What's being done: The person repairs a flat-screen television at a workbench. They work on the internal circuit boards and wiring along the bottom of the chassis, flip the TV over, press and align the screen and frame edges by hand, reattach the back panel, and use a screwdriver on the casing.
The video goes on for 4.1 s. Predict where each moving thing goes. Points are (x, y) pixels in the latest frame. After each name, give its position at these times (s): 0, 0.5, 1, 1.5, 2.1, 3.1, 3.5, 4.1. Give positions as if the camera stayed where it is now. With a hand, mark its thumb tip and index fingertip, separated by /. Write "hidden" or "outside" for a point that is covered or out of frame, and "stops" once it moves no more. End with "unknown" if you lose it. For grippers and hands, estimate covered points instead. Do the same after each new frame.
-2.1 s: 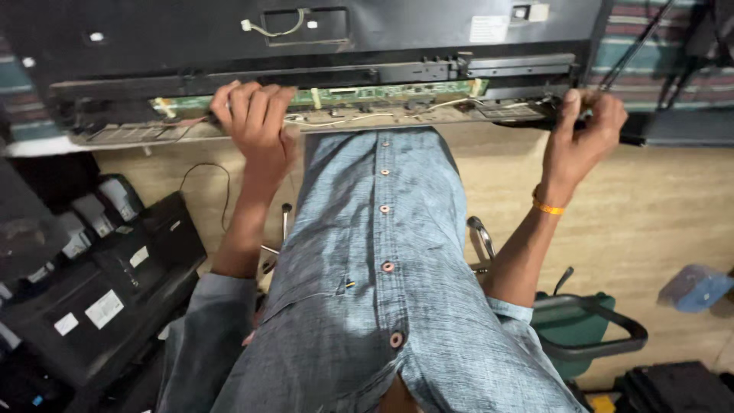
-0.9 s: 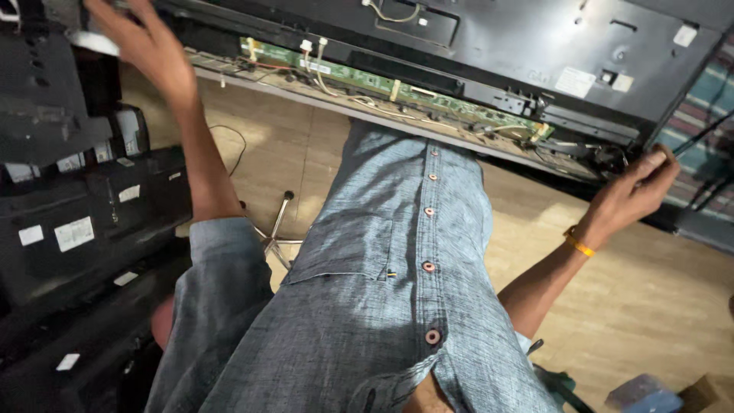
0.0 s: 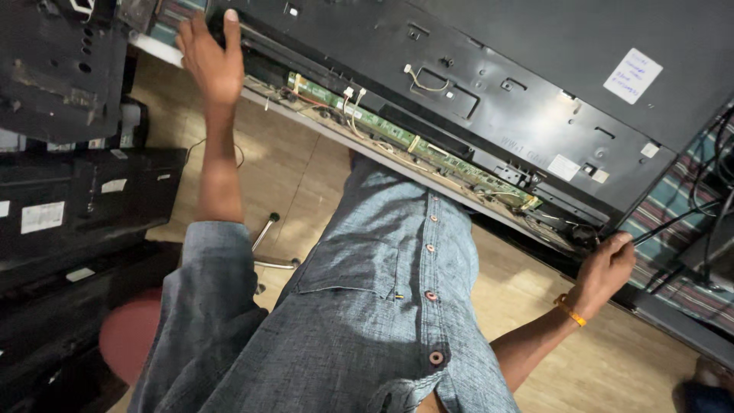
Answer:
black Sony flat-screen television: (482, 80) (462, 57) (463, 13) (439, 21) (451, 42) outside (619, 42) outside
left hand: (231, 16)/(202, 9) (235, 32)/(215, 31) (229, 29)/(210, 26) (218, 33)/(203, 23) (211, 36)/(193, 27) outside outside (475, 91)/(470, 121)
right hand: (627, 235)/(608, 251) (536, 109)/(551, 91) outside (648, 226)/(652, 224) (614, 227)/(621, 232) (681, 211)/(648, 216) outside/(729, 319) outside/(701, 380)

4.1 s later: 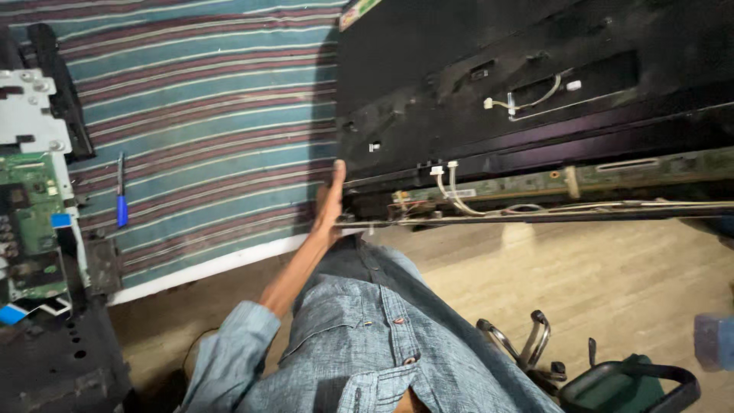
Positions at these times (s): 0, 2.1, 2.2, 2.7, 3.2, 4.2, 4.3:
black Sony flat-screen television: (550, 80) (283, 160) (280, 144) (317, 128) (318, 154) (310, 146) (312, 143)
left hand: (338, 167)/(354, 181) outside/(36, 140) (13, 183)/(54, 152) (141, 205)/(143, 185) (140, 236)/(126, 243) (146, 242)/(132, 252) (147, 241)/(135, 252)
right hand: (622, 193)/(611, 214) (6, 203)/(32, 178) (95, 225)/(113, 201) (309, 239)/(291, 207) (363, 218)/(364, 220) (370, 206)/(366, 227) (370, 205)/(369, 229)

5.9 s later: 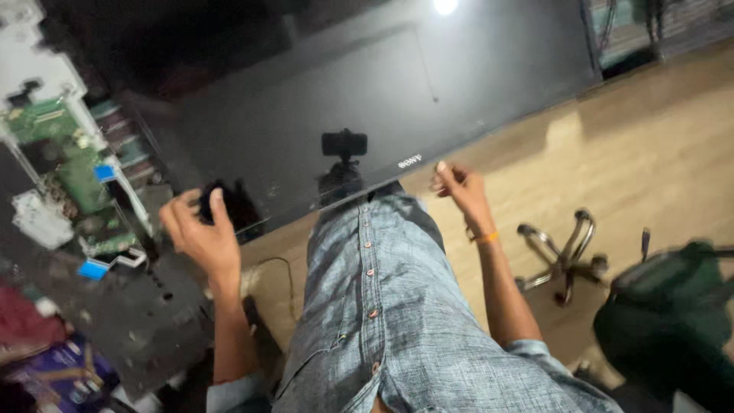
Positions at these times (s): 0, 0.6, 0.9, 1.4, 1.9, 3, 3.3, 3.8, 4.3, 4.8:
black Sony flat-screen television: (327, 69) (340, 54) (359, 37) (353, 30) (355, 29) (326, 34) (327, 43) (334, 48) (342, 54) (334, 57)
left hand: (216, 192)/(198, 196) (576, 67)/(615, 41) (555, 86)/(554, 72) (551, 93)/(552, 77) (551, 91)/(554, 70) (512, 92)/(526, 85) (516, 93)/(531, 85) (523, 28)/(514, 11) outside outside
right hand: (442, 165)/(437, 173) (570, 78)/(579, 67) (551, 91)/(560, 82) (551, 96)/(562, 92) (550, 97)/(558, 90) (528, 100)/(544, 93) (534, 98)/(549, 93) unknown

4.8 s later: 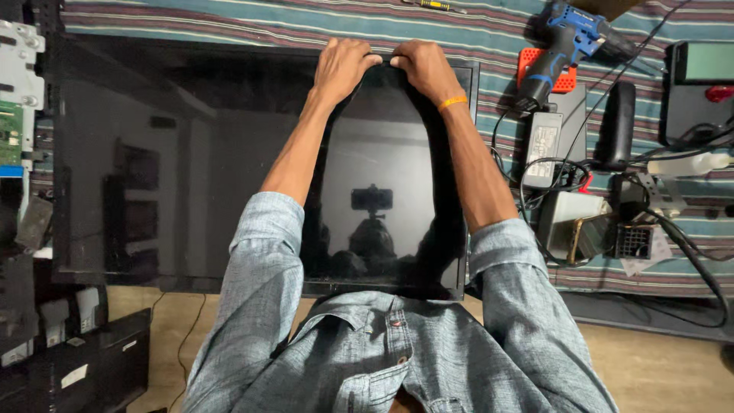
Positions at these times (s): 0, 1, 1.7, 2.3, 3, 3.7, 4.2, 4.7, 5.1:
left hand: (388, 51)/(372, 49) (394, 68)/(384, 51) (366, 63)/(347, 47) (355, 54)/(337, 52) (357, 50)/(339, 42) (357, 56)/(343, 42) (360, 54)/(340, 42) (359, 59)/(341, 46) (356, 61)/(338, 49)
right hand: (387, 58)/(390, 51) (387, 74)/(387, 53) (380, 70)/(382, 51) (364, 58)/(371, 55) (359, 56)/(360, 40) (366, 71)/(361, 47) (413, 72)/(407, 55) (424, 78)/(418, 58) (451, 81)/(448, 63)

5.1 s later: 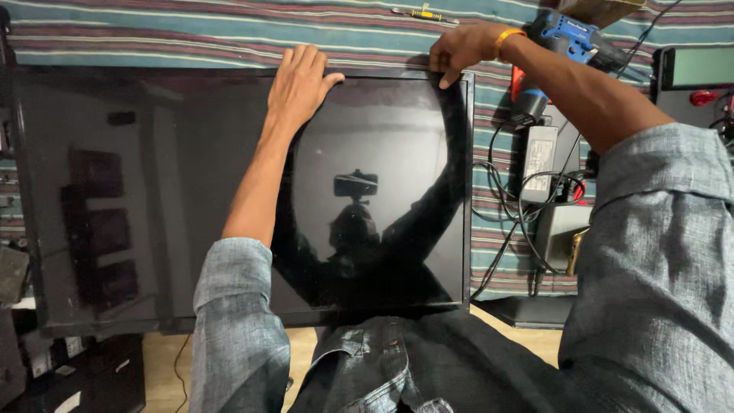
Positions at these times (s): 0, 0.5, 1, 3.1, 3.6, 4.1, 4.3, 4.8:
black Sony flat-screen television: (247, 197) (243, 198) (251, 193) hidden (298, 202) (301, 224) (309, 255) (310, 305)
thin dark screwdriver: hidden hidden hidden hidden (484, 315) (455, 305) (442, 314) hidden
right hand: (439, 92)/(434, 72) (435, 95)/(429, 77) (456, 94)/(476, 74) (551, 185)/(557, 183) (490, 311)/(491, 310) (456, 305)/(451, 303) (447, 308)/(444, 301) (420, 288)/(412, 286)

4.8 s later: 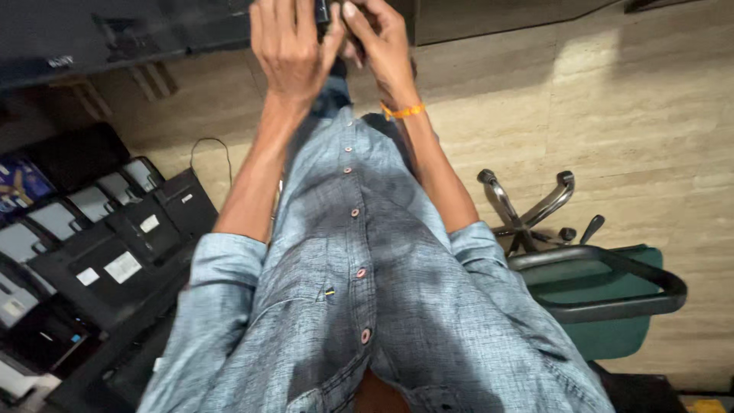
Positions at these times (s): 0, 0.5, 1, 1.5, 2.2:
black Sony flat-screen television: (126, 29) (127, 40) (123, 46) (119, 44) (133, 72)
left hand: (332, 13)/outside (323, 21)/(299, 3) (327, 25)/(301, 3) (340, 32)/(314, 5) (354, 47)/(330, 22)
right hand: (349, 7)/(341, 10) (329, 10)/(328, 29) (334, 12)/(338, 31) (339, 2)/(334, 14) outside/(357, 10)

